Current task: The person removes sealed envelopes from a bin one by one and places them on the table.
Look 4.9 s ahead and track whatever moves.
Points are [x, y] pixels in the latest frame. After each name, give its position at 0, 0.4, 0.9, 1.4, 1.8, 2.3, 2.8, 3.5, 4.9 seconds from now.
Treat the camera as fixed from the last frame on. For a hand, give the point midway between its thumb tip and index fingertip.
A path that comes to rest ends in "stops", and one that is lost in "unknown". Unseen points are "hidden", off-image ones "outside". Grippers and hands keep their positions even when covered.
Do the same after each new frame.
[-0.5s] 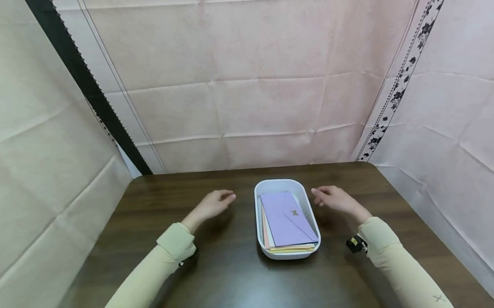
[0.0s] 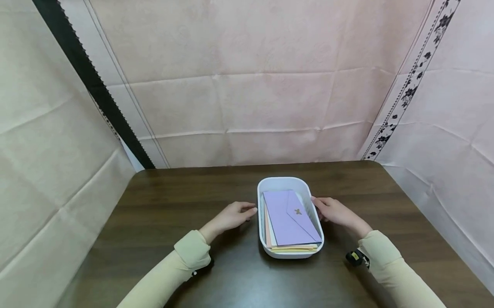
white plastic bin: [289, 217] [289, 218] [289, 218] [292, 216] [295, 213] [291, 208] [290, 207] [289, 205] [255, 181]
lavender envelope: [291, 217] [291, 217] [291, 217] [293, 215] [297, 212] [293, 205] [293, 204] [291, 203] [256, 178]
left hand: [254, 208] [258, 202] [259, 203] [260, 208] [266, 218] [270, 224] [264, 219] [251, 190] [220, 184]
right hand: [310, 205] [310, 206] [311, 218] [310, 209] [315, 201] [301, 188] [305, 186] [329, 207] [285, 167]

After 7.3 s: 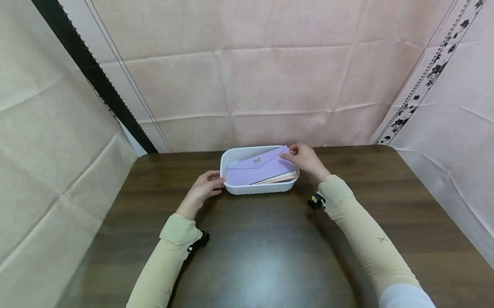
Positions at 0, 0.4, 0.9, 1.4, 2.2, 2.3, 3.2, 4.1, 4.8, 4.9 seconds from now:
lavender envelope: [260, 167] [260, 167] [262, 167] [263, 167] [264, 164] [264, 164] [269, 162] [307, 154] [347, 148] [350, 148]
right hand: [284, 153] [281, 159] [283, 157] [284, 157] [287, 153] [288, 152] [295, 145] [338, 145] [379, 144] [382, 145]

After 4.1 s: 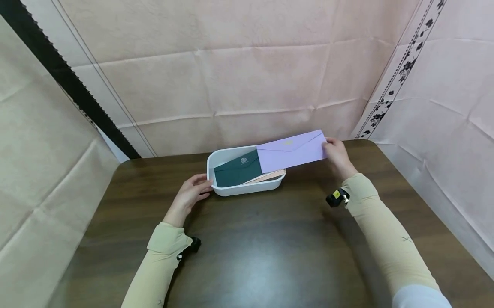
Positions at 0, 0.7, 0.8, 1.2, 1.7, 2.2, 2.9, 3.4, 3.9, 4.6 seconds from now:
lavender envelope: [292, 151] [329, 144] [332, 144] [331, 148] [326, 150] [323, 156] [322, 162] [322, 164] stops
right hand: [321, 141] [359, 139] [362, 139] [361, 141] [352, 144] [352, 149] [350, 157] [351, 159] [353, 161] [355, 161]

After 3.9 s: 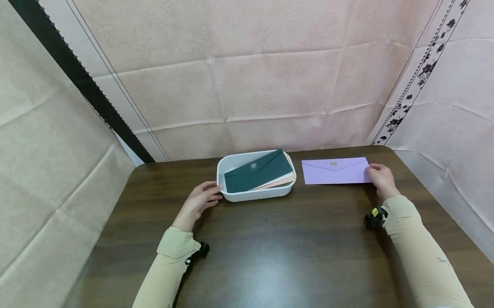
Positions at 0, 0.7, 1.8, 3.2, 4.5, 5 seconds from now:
right hand: [368, 167] [370, 167] [332, 150] [248, 150] [228, 177] [230, 178]

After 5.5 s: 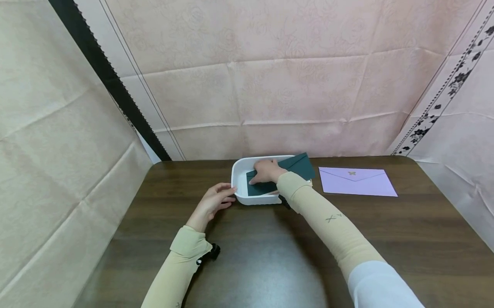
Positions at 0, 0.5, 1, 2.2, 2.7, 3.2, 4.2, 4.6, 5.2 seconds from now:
right hand: [251, 178] [252, 178] [250, 178] [252, 180] [253, 179] [261, 175] [267, 172] [260, 171] [253, 174]

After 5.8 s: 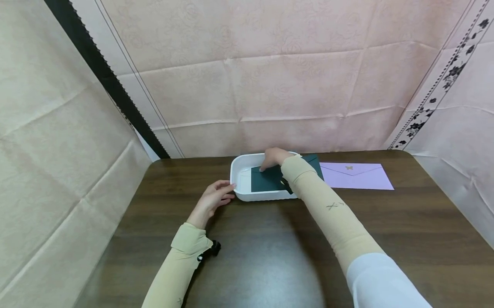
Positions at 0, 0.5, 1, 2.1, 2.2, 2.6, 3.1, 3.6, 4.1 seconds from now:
dark green envelope: [286, 174] [283, 173] [273, 172] [277, 168] [277, 167] [281, 165] [305, 161] [349, 166] [386, 179]
right hand: [262, 165] [259, 170] [250, 172] [250, 160] [251, 159] [254, 157] [276, 154] [317, 154] [347, 165]

